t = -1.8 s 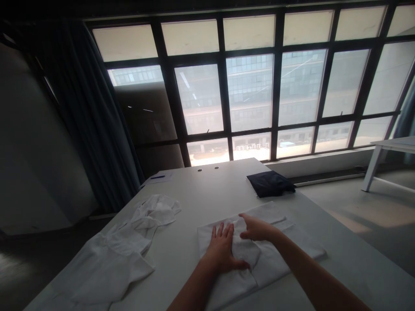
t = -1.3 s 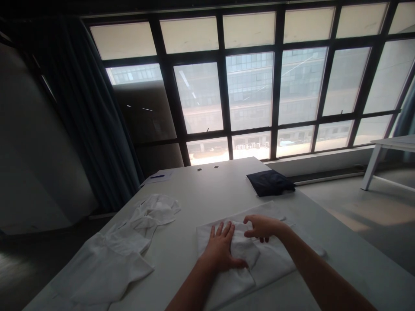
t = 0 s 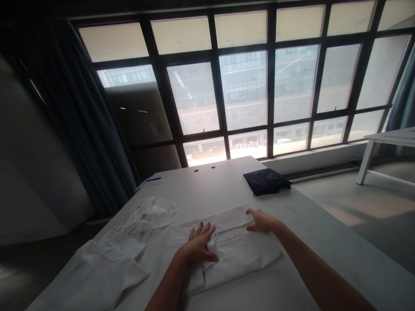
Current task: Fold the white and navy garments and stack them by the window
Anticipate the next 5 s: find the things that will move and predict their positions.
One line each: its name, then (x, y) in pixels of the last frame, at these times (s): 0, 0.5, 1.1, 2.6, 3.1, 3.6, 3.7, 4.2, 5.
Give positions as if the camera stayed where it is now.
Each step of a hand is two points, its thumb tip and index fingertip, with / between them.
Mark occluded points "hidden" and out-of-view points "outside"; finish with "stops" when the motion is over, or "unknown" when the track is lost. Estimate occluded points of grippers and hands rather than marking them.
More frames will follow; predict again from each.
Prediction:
white shirt: (222, 249) (221, 250) (235, 258) (231, 259) (232, 258) (236, 258) (233, 260) (228, 263) (230, 263)
left hand: (215, 265)/(214, 227) (216, 268)/(213, 226) (246, 276)/(230, 230) (201, 224)/(205, 229) (202, 224)/(204, 236) (206, 228)/(203, 235) (205, 228)/(203, 234) (205, 228)/(201, 236) (203, 228)/(203, 227)
right hand: (249, 230)/(247, 215) (252, 225)/(243, 210) (239, 219)/(229, 199) (219, 273)/(207, 238) (206, 287)/(200, 260) (236, 212)/(235, 212) (236, 215)/(237, 219) (233, 215)/(239, 226) (235, 219)/(236, 220)

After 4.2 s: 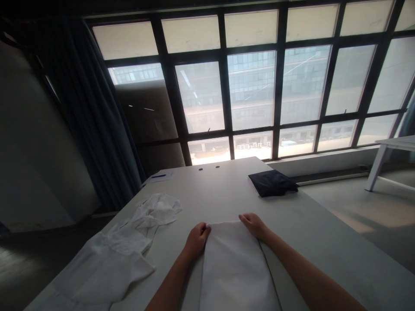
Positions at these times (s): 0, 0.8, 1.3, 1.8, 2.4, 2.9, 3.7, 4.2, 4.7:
white shirt: (235, 263) (236, 264) (234, 264) (232, 256) (207, 225) (206, 226) (205, 226) (208, 225) (210, 229)
left hand: (211, 227)/(207, 234) (209, 226)/(209, 226) (208, 227)/(209, 221) (228, 246)/(220, 225) (219, 235)/(219, 236) (220, 239)/(227, 228) (217, 252)/(226, 238) (215, 254)/(222, 258) (227, 270)/(230, 264)
right hand: (239, 215)/(245, 227) (242, 219)/(242, 221) (226, 239)/(228, 222) (244, 215)/(242, 206) (232, 236)/(230, 219) (229, 232)/(232, 216) (235, 236)/(224, 220) (238, 232)/(224, 221) (243, 230)/(230, 216)

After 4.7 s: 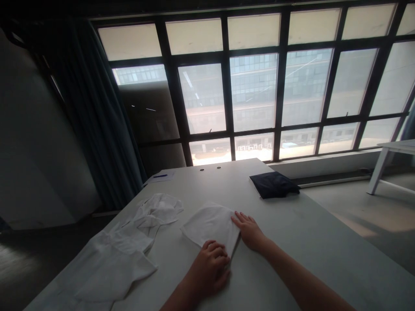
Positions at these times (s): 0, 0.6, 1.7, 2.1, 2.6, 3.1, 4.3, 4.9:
white shirt: (211, 229) (213, 230) (228, 242) (225, 234) (224, 224) (220, 221) (220, 223) (230, 235)
left hand: (228, 271)/(231, 264) (223, 255)/(230, 242) (233, 294)/(237, 250) (230, 279)/(239, 263) (204, 248)/(212, 245) (213, 248)/(220, 237) (191, 226)/(194, 236) (207, 237)/(206, 231)
right hand: (244, 231)/(231, 217) (245, 224)/(235, 219) (233, 233)/(233, 218) (235, 228)/(234, 227) (234, 256)/(228, 240) (232, 245)/(226, 244) (241, 209)/(239, 212) (246, 219)/(246, 205)

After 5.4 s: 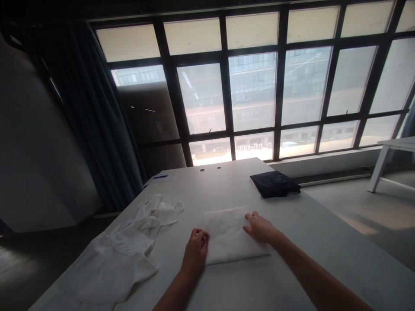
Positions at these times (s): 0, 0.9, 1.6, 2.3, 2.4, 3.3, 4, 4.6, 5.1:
white shirt: (233, 234) (240, 264) (241, 261) (243, 264) (242, 264) (240, 264) (240, 258) (216, 227) (217, 224)
left hand: (206, 238)/(209, 239) (227, 259)/(229, 247) (203, 234)/(202, 243) (204, 237)/(205, 239) (203, 236)/(204, 236) (231, 268)/(235, 252) outside/(244, 258) (219, 254)/(220, 249) (208, 246)/(215, 235)
right hand: (246, 226)/(247, 218) (230, 244)/(226, 243) (247, 218)/(247, 219) (246, 214)/(250, 222) (246, 216)/(250, 221) (238, 227)/(236, 222) (242, 221)/(243, 212) (229, 242)/(227, 241) (230, 248)/(224, 243)

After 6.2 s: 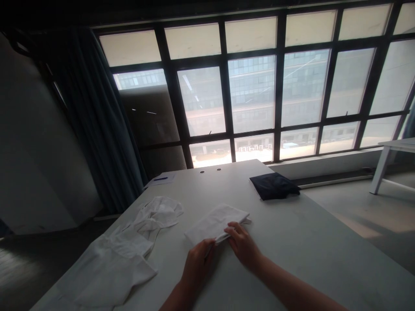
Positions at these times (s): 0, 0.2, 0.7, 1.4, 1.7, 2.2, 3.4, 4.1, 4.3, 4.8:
white shirt: (217, 225) (216, 224) (254, 223) (271, 188) (274, 182) stops
white shirt: (122, 253) (122, 253) (122, 253) (122, 253) (122, 253) (122, 253) (128, 252) (192, 240) (193, 241) (207, 217)
left hand: (214, 247)/(216, 243) (213, 247)/(215, 242) (205, 243)/(207, 234) (211, 247)/(214, 237) (214, 248)/(218, 241) (213, 251)/(219, 245) (138, 231)/(135, 234) (214, 263)/(223, 259) (199, 250)/(206, 245) (197, 244)/(202, 233)
right hand: (231, 238)/(223, 231) (227, 239)/(221, 236) (254, 202)/(253, 201) unknown

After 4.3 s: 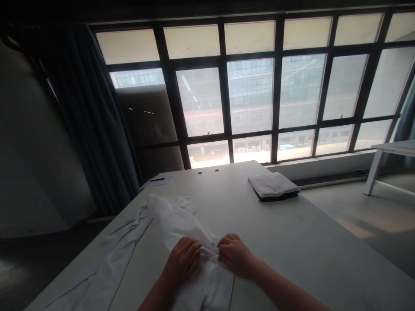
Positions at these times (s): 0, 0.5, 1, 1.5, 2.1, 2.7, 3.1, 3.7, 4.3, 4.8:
white shirt: (191, 244) (206, 219) (209, 226) (216, 242) (218, 238) (207, 236) (203, 242) (213, 224) (217, 233) (217, 235)
left hand: (198, 254)/(205, 248) (196, 248)/(200, 236) (189, 241)/(190, 226) (194, 247)/(193, 228) (189, 245)/(189, 244) (190, 248)/(190, 254) (197, 259)/(191, 251) (189, 246)/(189, 237) (206, 258)/(207, 258) (204, 265)/(207, 242)
right hand: (219, 257)/(218, 256) (257, 216)/(252, 214) (233, 248)/(233, 252) (238, 228)/(237, 227) (246, 214)/(243, 214) (239, 242)/(238, 234) (237, 241)/(237, 233) (253, 216)/(256, 215) (251, 240)/(249, 243) (265, 188)/(267, 193)

